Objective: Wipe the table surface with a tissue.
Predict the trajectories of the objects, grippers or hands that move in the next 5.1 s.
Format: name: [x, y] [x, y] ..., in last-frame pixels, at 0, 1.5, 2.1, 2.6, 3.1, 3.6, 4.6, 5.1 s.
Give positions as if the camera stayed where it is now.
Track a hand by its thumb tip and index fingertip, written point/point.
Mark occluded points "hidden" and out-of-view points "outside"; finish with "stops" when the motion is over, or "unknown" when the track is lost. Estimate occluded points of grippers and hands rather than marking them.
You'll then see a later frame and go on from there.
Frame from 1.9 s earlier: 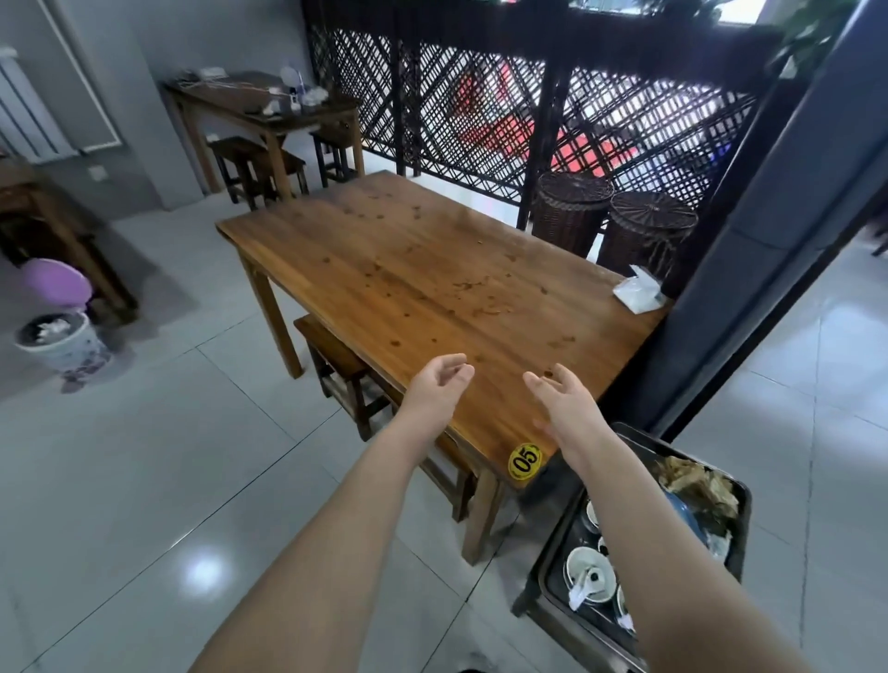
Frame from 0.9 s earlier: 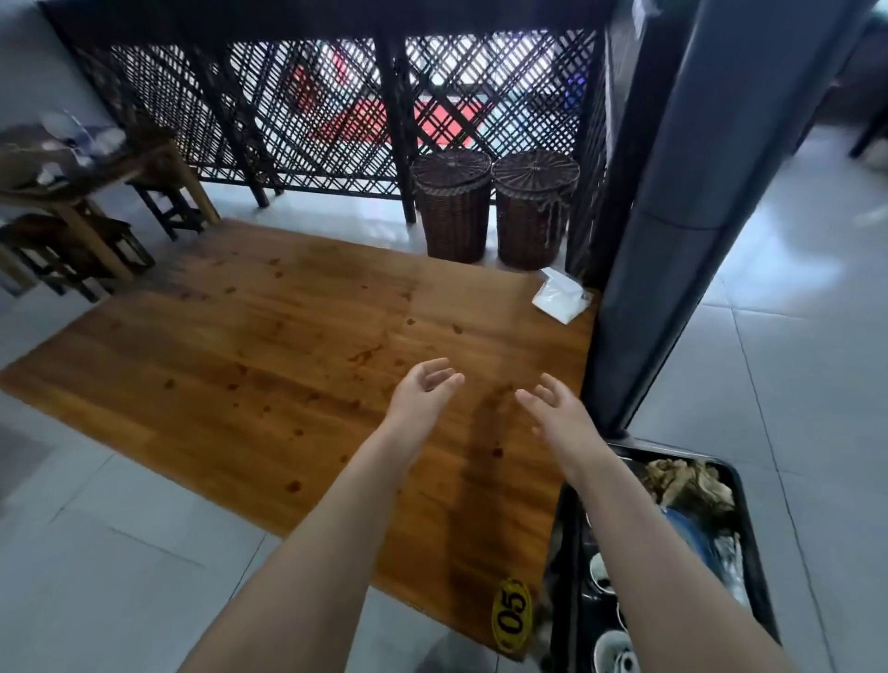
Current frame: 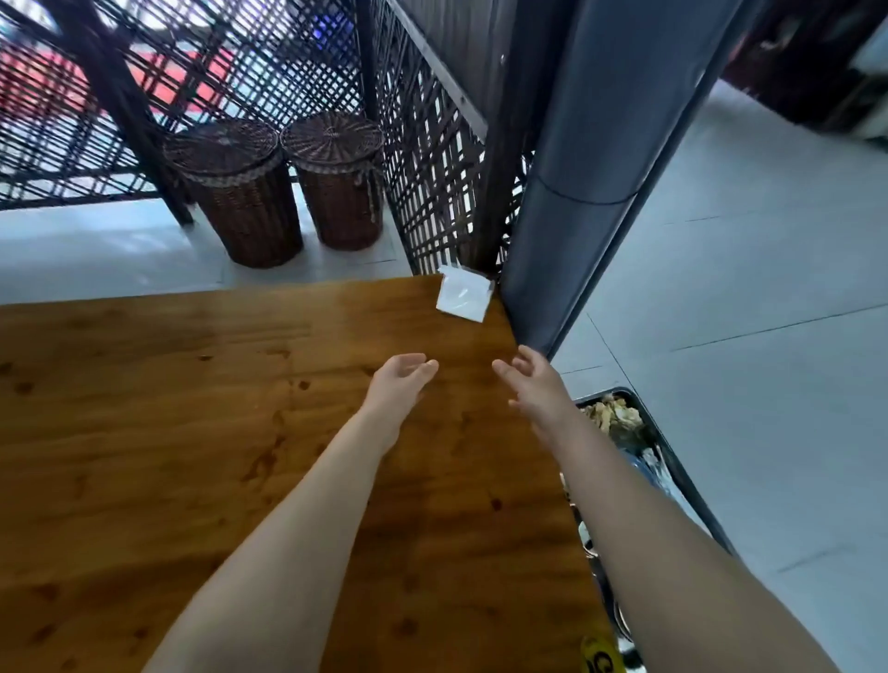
white paper tissue: [465, 278] [464, 274] [476, 237] [480, 239] [473, 340] [485, 349] [486, 392] [476, 454]
left hand: [434, 360]/[424, 358] [449, 304]/[440, 285] [449, 307]/[441, 285] [448, 307]/[439, 288] [435, 339]/[431, 321] [441, 352]/[434, 326] [412, 424]/[406, 394] [437, 480]/[415, 441]
right hand: [497, 355]/[519, 343] [474, 268]/[480, 271] [491, 224]/[489, 227] [495, 233]/[495, 236] [481, 327]/[481, 336] [491, 350]/[509, 330] [485, 390]/[485, 392] [474, 452]/[476, 449]

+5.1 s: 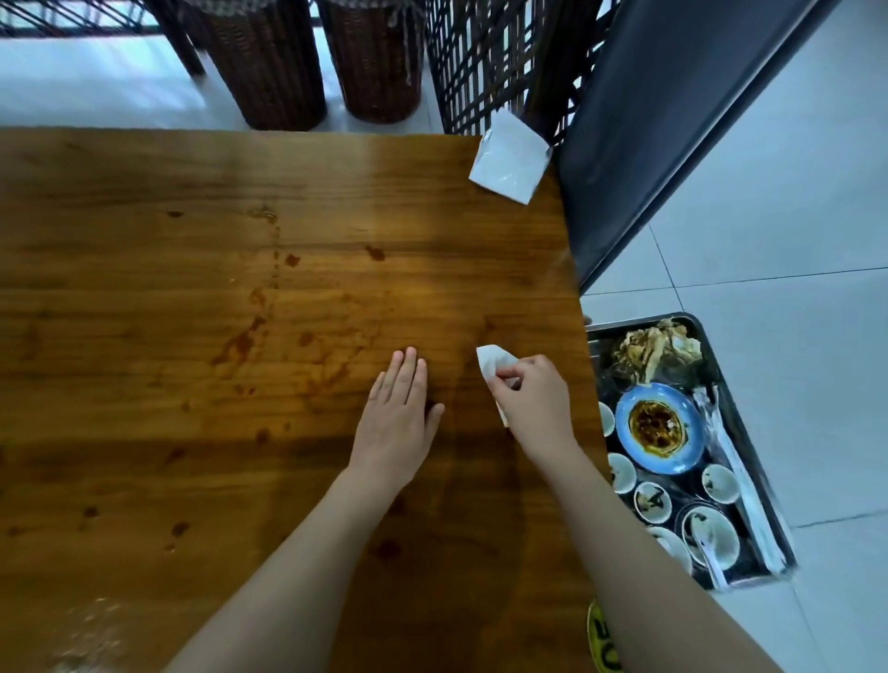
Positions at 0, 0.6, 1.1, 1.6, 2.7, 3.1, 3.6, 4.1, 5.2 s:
white paper tissue: [495, 369] [471, 382] [475, 329] [480, 363] [490, 352] [501, 453] [469, 364] [475, 406] [475, 426]
left hand: [442, 393]/[420, 344] [446, 397]/[421, 345] [445, 395]/[419, 346] [447, 393]/[420, 345] [445, 391]/[419, 343] [445, 392]/[419, 345] [443, 391]/[418, 344] [443, 393]/[417, 344] [410, 417]/[398, 383]
right hand: [493, 367]/[496, 363] [476, 396]/[473, 372] [479, 333]/[477, 321] [479, 381]/[484, 360] [492, 360]/[487, 346] [508, 470]/[503, 451] [469, 366]/[468, 357] [478, 417]/[470, 401] [480, 428]/[469, 414]

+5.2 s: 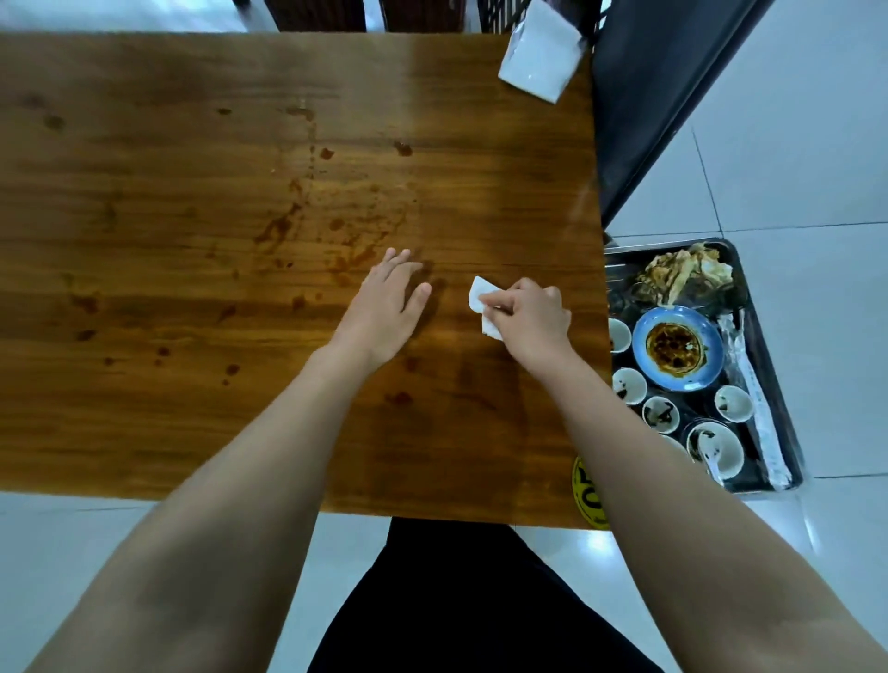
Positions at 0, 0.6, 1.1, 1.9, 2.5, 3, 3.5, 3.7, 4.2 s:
white paper tissue: [486, 301] [443, 384] [396, 431] [384, 440] [403, 360] [422, 425] [418, 348] [419, 344] [452, 392]
left hand: [425, 280]/[417, 256] [346, 445]/[348, 411] [345, 485]/[340, 432] [343, 475]/[343, 425] [369, 450]/[371, 405] [375, 452]/[370, 402] [375, 447]/[370, 399] stops
right hand: [489, 301]/[481, 292] [441, 388]/[435, 374] [394, 435]/[395, 414] [384, 454]/[388, 430] [405, 369]/[410, 354] [420, 432]/[424, 419] [421, 352]/[421, 335] [424, 354]/[423, 337] [458, 406]/[452, 388]

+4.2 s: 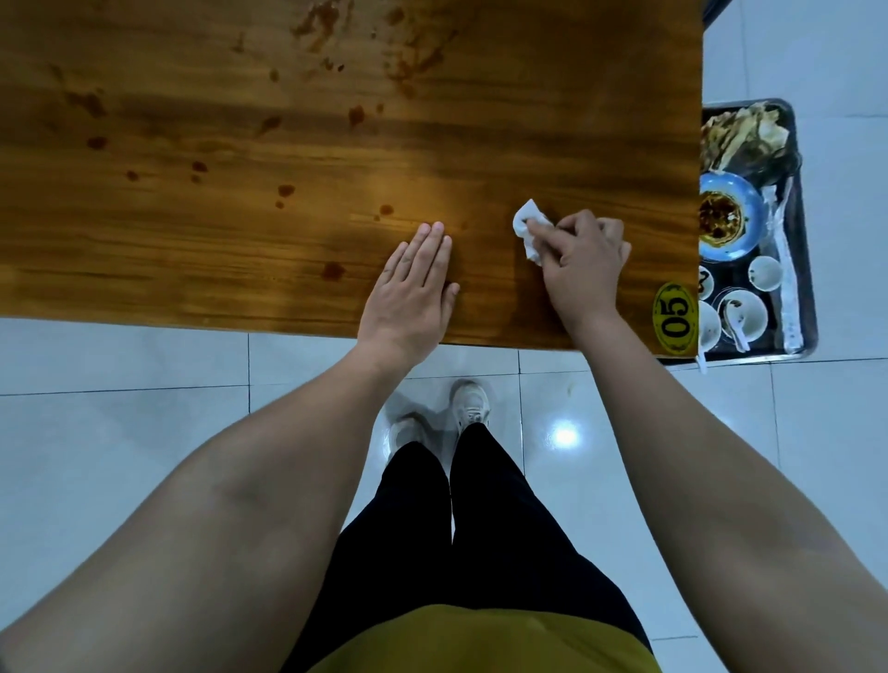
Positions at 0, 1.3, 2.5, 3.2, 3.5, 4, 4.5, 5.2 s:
white paper tissue: [530, 226] [575, 214] [373, 242] [312, 274] [320, 269] [320, 237] [327, 272] [345, 252]
left hand: [454, 276]/[443, 225] [453, 276]/[442, 224] [270, 281]/[257, 237] [264, 262]/[246, 206] [272, 275]/[265, 239] [266, 265]/[267, 243] [266, 275]/[263, 225] [256, 274]/[255, 219]
right hand: [538, 240]/[529, 224] [582, 221]/[578, 211] [377, 241]/[382, 229] [307, 272]/[319, 250] [319, 290]/[321, 276] [318, 243]/[327, 240] [326, 289]/[331, 275] [342, 262]/[351, 256]

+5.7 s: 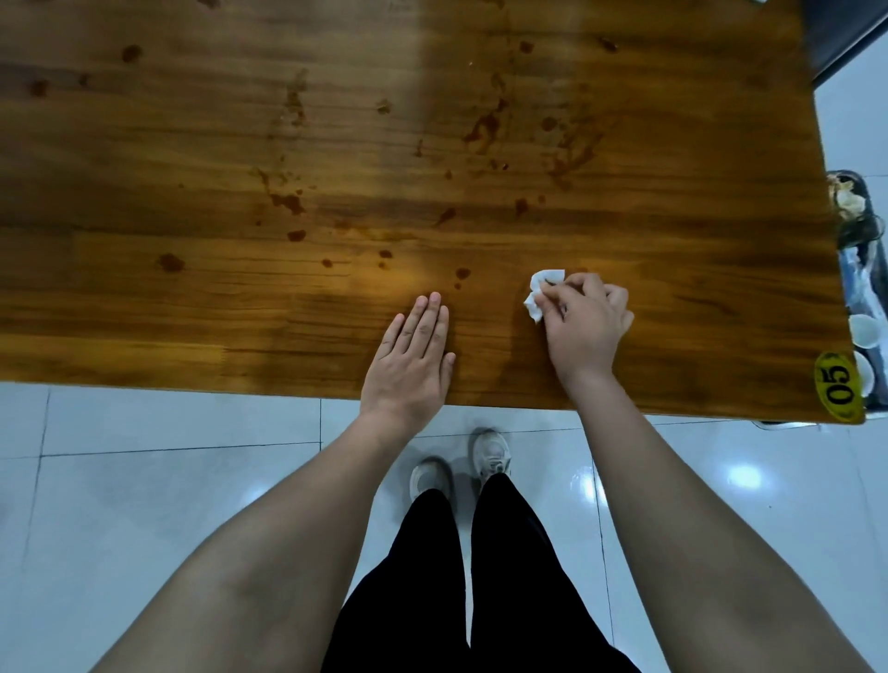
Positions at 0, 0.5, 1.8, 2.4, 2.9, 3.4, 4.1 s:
white paper tissue: [542, 290] [564, 316] [612, 281] [472, 286] [466, 284] [464, 240] [452, 229]
left hand: [453, 349]/[439, 300] [454, 352]/[441, 300] [446, 352]/[430, 319] [457, 337]/[440, 289] [442, 324]/[448, 281] [437, 318]/[444, 274] [450, 329]/[436, 278]
right hand: [543, 291]/[548, 285] [565, 322]/[569, 317] [621, 277]/[623, 278] [478, 290]/[474, 279] [468, 295]/[467, 289] [466, 253]/[470, 252] [450, 227]/[454, 216]

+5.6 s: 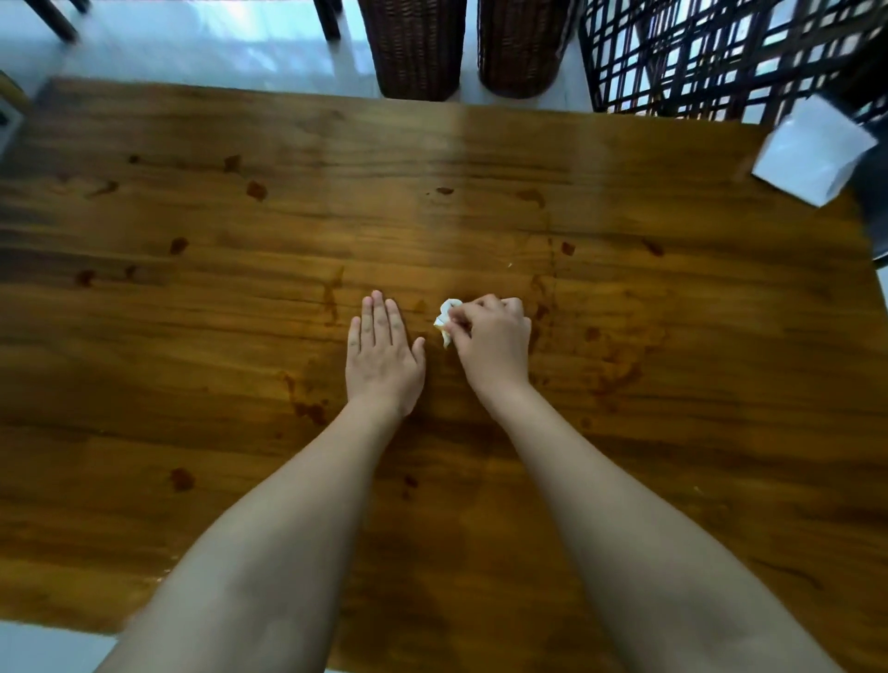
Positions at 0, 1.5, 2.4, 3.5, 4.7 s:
white paper tissue: [448, 318] [467, 369] [486, 355] [534, 407] [573, 441]
left hand: [419, 331]/[385, 294] [424, 332]/[387, 292] [424, 332]/[387, 293] [437, 335]/[395, 297] [483, 343]/[429, 302]
right hand: [451, 312]/[453, 304] [461, 372]/[471, 369] [489, 357]/[494, 353] [537, 414]/[537, 409] [574, 449]/[577, 439]

